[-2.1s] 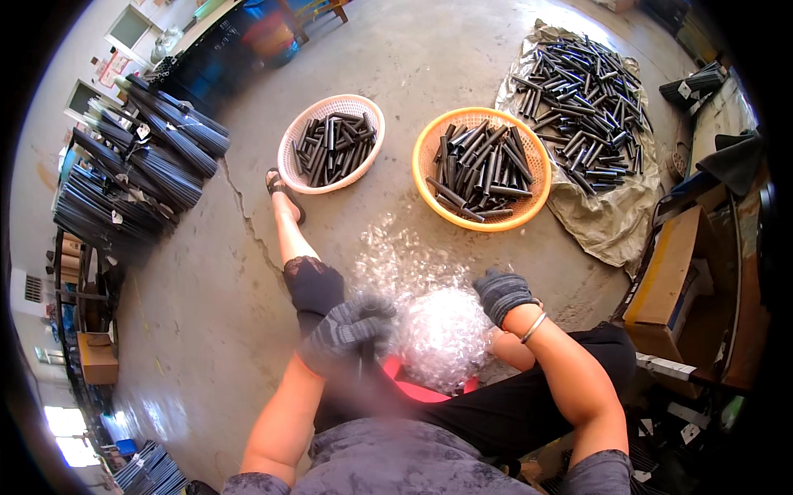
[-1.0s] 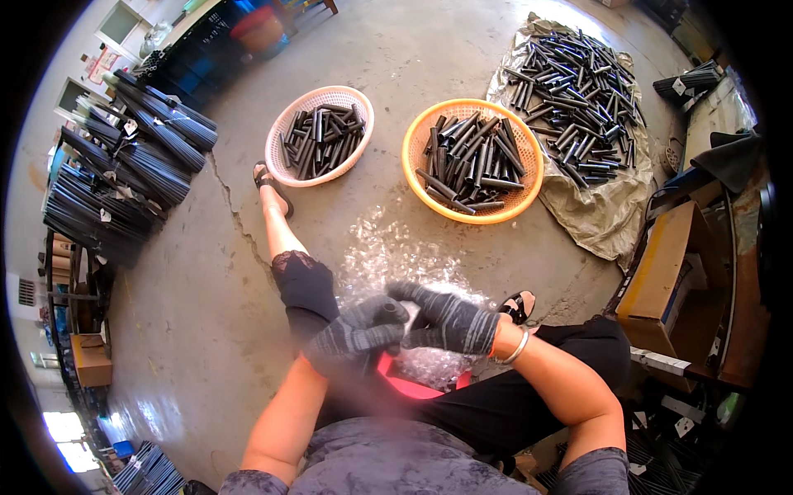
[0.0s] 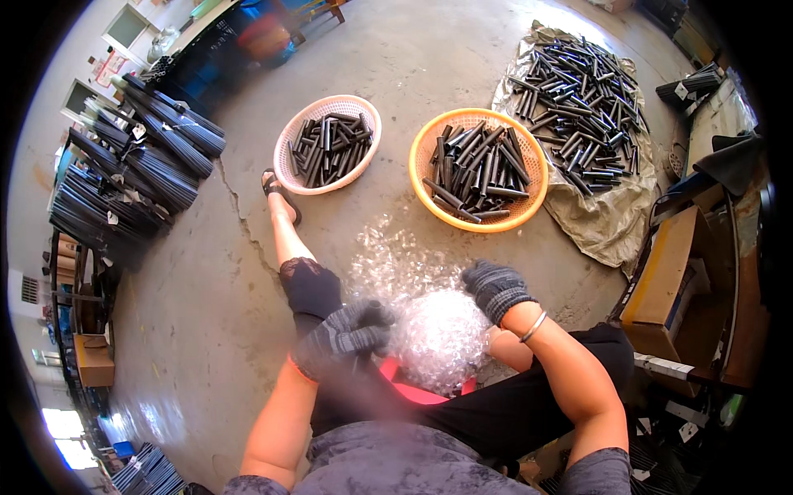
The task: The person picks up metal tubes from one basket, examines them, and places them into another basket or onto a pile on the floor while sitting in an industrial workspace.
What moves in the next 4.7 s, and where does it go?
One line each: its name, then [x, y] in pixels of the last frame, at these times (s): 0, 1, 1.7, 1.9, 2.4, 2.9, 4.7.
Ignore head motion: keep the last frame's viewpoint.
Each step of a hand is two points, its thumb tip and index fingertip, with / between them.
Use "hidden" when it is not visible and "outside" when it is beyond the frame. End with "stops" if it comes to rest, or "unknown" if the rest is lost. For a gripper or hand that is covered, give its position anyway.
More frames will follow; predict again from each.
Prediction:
black metal tube: [364, 342] [377, 338] [373, 337] [377, 333] [387, 332] [370, 325] [323, 323]
clear plastic film strip: [434, 297] [422, 294] [418, 295] [419, 294] [420, 292] [420, 289] [411, 292]
left hand: [383, 335]/[392, 315] [389, 336]/[396, 317] [386, 335]/[397, 316] [389, 333]/[396, 314] [395, 341]/[404, 320] [374, 336]/[380, 316] [342, 336]/[343, 317]
right hand: [464, 299]/[464, 281] [447, 297]/[439, 287] [441, 298]/[431, 293] [438, 296]/[430, 278] [422, 330]/[410, 309] [453, 293]/[446, 282] [463, 279]/[460, 269]

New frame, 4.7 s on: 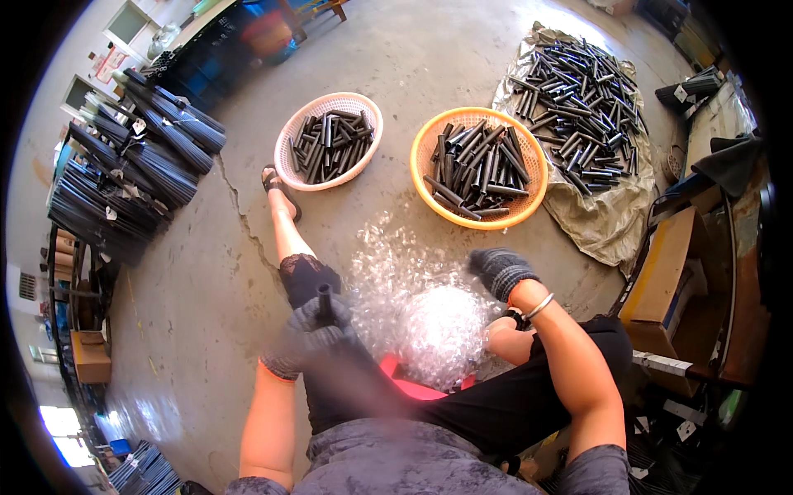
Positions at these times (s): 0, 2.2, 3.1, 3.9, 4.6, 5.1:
black metal tube: [327, 318] [373, 304] [385, 300] [373, 296] [363, 296] [370, 300]
clear plastic film strip: [415, 288] hidden hidden [401, 314] hidden hidden
left hand: [347, 331]/[348, 312] [379, 323]/[385, 300] [391, 324]/[398, 297] [377, 326]/[385, 298] [374, 326]/[378, 301] [378, 331]/[381, 304]
right hand: [466, 277]/[463, 267] [438, 294]/[432, 276] [418, 321]/[408, 303] [423, 305]/[415, 293] [435, 296]/[433, 255] [413, 329]/[405, 285]

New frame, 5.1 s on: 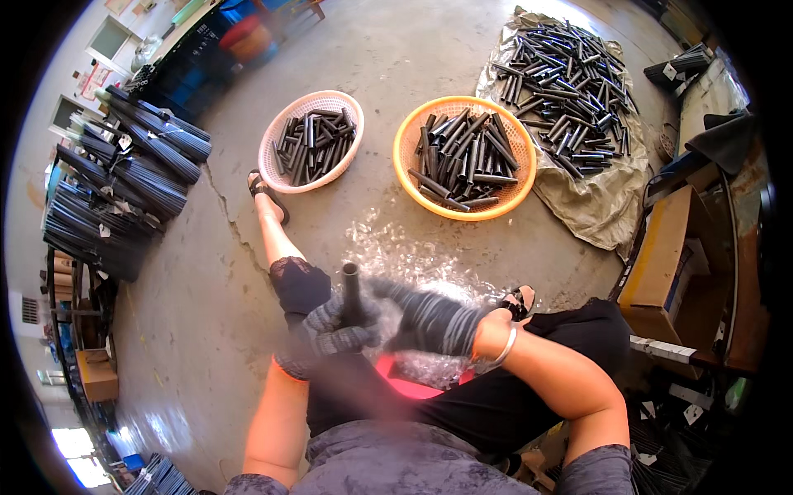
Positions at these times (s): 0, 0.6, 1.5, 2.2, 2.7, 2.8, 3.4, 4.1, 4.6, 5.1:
black metal tube: [352, 303] [333, 303] [336, 299] [342, 300] [348, 297] [325, 300] [309, 302] [290, 302] [282, 295] [277, 314]
left hand: [361, 335]/[364, 307] [350, 334]/[353, 309] [349, 337]/[352, 311] [357, 339]/[360, 312] [364, 339]/[367, 313] [347, 337]/[351, 311] [341, 336]/[341, 313] [330, 338]/[333, 315] [326, 331]/[325, 310] [316, 323]/[317, 306]
right hand: [400, 330]/[389, 284] [437, 271]/[432, 263] [418, 295]/[411, 282] [399, 317]/[393, 287] [398, 329]/[386, 299] [428, 279]/[424, 269] [423, 277]/[420, 255] [441, 263]/[436, 248] [438, 250]/[441, 235] [441, 264]/[446, 261]

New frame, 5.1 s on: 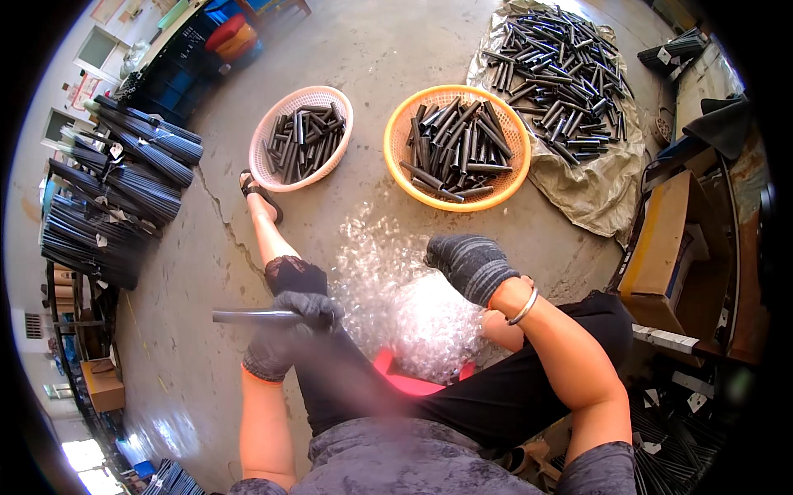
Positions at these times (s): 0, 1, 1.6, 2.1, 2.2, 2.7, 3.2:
black metal tube: [269, 318] [289, 273] [306, 272] [274, 266] [284, 265] [315, 244] hidden
left hand: [309, 325]/[309, 308] [314, 270]/[328, 257] [340, 271]/[348, 257] [298, 261]/[309, 251] [306, 263]/[319, 257] [327, 249]/[330, 253] [294, 258]/[298, 258]
right hand: [436, 259]/[440, 255] [409, 277]/[408, 272] [377, 292]/[371, 274] [446, 308]/[445, 291] [438, 308]/[434, 285] [441, 309]/[439, 285] [448, 301]/[446, 278]

